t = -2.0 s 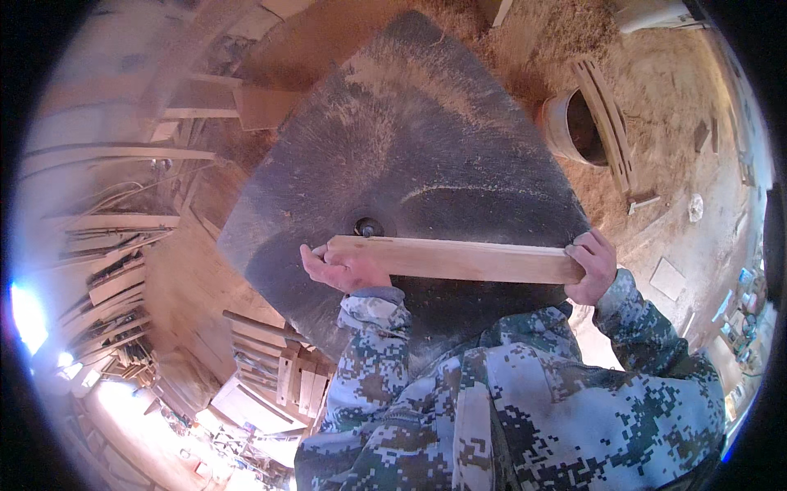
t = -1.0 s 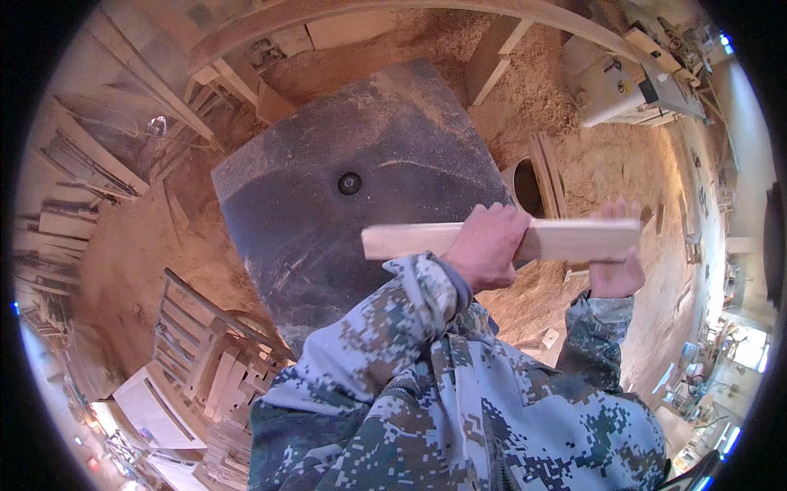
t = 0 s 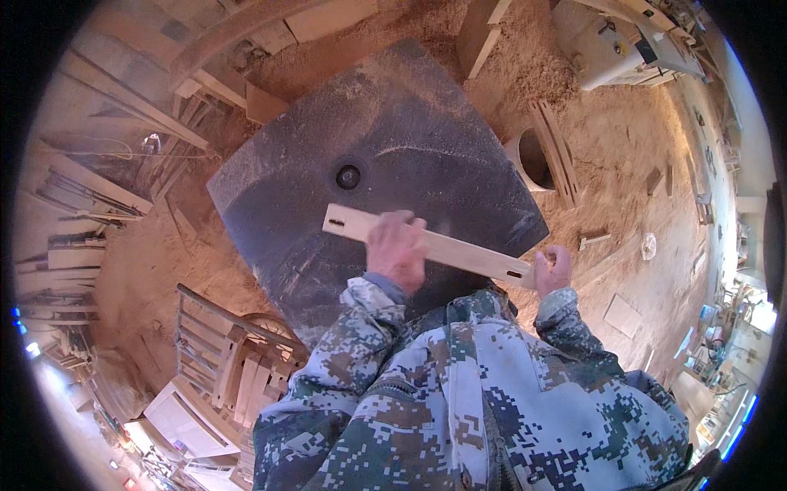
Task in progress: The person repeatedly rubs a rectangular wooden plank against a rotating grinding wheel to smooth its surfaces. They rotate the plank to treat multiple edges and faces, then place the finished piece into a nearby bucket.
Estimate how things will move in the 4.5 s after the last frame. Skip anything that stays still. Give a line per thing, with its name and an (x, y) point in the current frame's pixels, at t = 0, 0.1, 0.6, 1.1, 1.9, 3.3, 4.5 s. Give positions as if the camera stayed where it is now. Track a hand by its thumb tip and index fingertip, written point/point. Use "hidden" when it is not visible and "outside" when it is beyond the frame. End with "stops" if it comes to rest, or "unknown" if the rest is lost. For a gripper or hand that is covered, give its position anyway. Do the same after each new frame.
slotted wooden plank: (430, 247) (426, 243) (420, 248) (407, 235) (402, 231) (372, 232) (375, 253)
left hand: (419, 251)/(419, 225) (374, 234)/(361, 215) (304, 198)/(297, 194) (297, 200)/(292, 189) (291, 198)/(285, 186) (223, 256)/(222, 264) (262, 334)/(270, 330)
right hand: (537, 256)/(547, 250) (529, 265)/(541, 252) (513, 295)/(517, 267) (508, 287)/(514, 258) (502, 281)/(512, 258) (453, 173)/(441, 155) (432, 162)/(407, 134)

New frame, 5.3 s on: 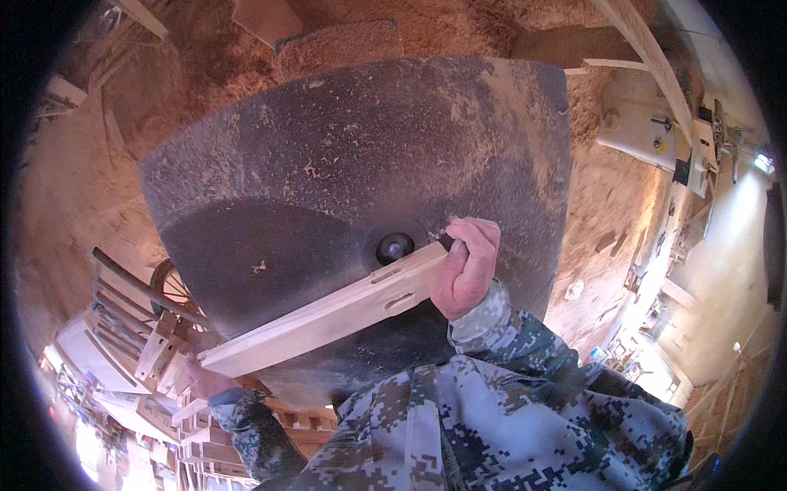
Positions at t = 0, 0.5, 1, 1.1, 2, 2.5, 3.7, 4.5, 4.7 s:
slotted wooden plank: (334, 315) (332, 319) (287, 316) (283, 325) (277, 303) (311, 292) (444, 195) (452, 185) (461, 183)
left hand: (188, 355)/(195, 348) (191, 362)/(196, 355) (205, 366)/(203, 370) (198, 380)/(203, 377) (144, 377)/(150, 375) (184, 375)/(198, 327) (378, 319)/(383, 305) (385, 334)/(392, 319) (387, 334)/(391, 320)
right hand: (462, 242)/(456, 224) (456, 243)/(446, 226) (378, 262)/(373, 245) (386, 276)/(384, 261) (421, 290)/(422, 261) (448, 353)/(458, 329) (436, 256)/(460, 243) (461, 207)/(485, 185) (471, 205)/(498, 181)

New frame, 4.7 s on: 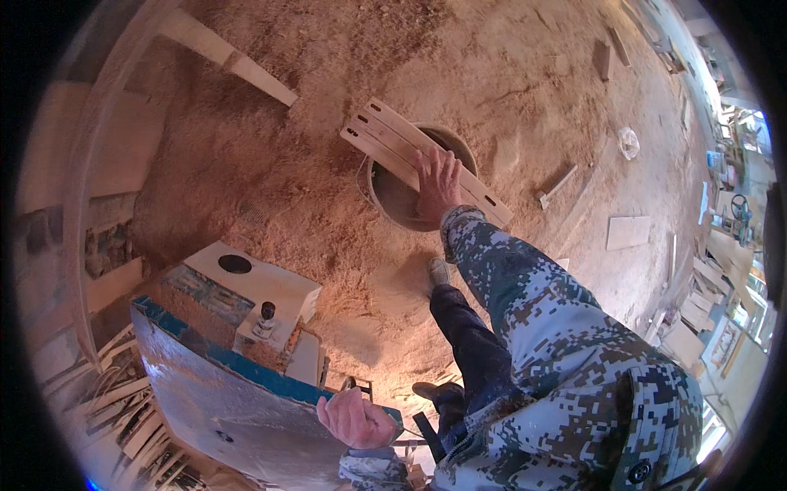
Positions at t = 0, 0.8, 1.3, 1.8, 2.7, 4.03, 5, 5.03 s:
slotted wooden plank: (409, 174) (355, 213) stops
slotted wooden plank: hidden hidden outside outside (323, 443) (275, 418) (254, 448) (253, 448)
left hand: (362, 403)/(358, 391) (368, 388)/(353, 381) outside outside (369, 464)/(355, 456) (304, 490)/(295, 490) (246, 437)/(244, 437) (245, 438)/(243, 439)
right hand: (421, 193)/(420, 151) (469, 301)/(466, 284) (426, 330)/(422, 317) (389, 404)/(375, 396) (364, 432)/(356, 407) (371, 412)/(343, 410) (343, 442)/(312, 432) (342, 442)/(311, 433)

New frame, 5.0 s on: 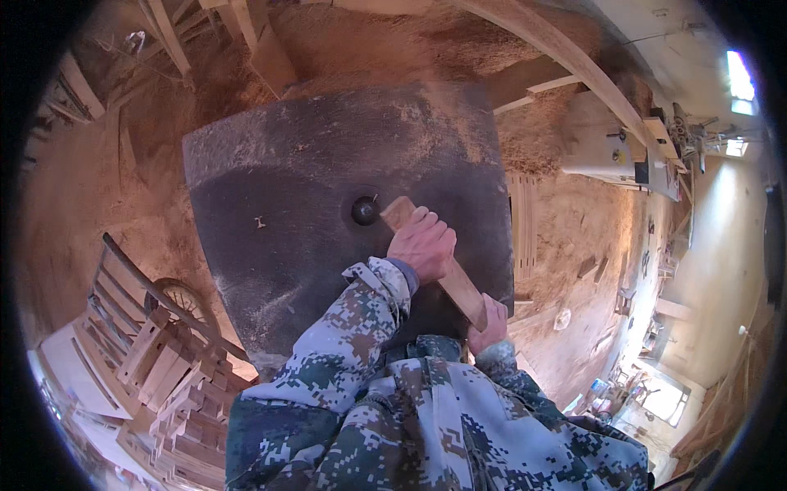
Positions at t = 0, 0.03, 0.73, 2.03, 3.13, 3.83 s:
slotted wooden plank: (440, 263) (439, 261) (424, 264) (427, 261) (431, 260) (414, 264)
left hand: (449, 246)/(445, 245) (448, 246)/(443, 245) (435, 250)/(432, 248) (445, 249)/(440, 247) (442, 253)/(444, 243) (424, 256)/(426, 249)
right hand: (476, 323)/(484, 294) (475, 323)/(484, 294) (466, 321)/(475, 297) (467, 324)/(471, 300) (466, 323)/(480, 294) (458, 325)/(467, 298)

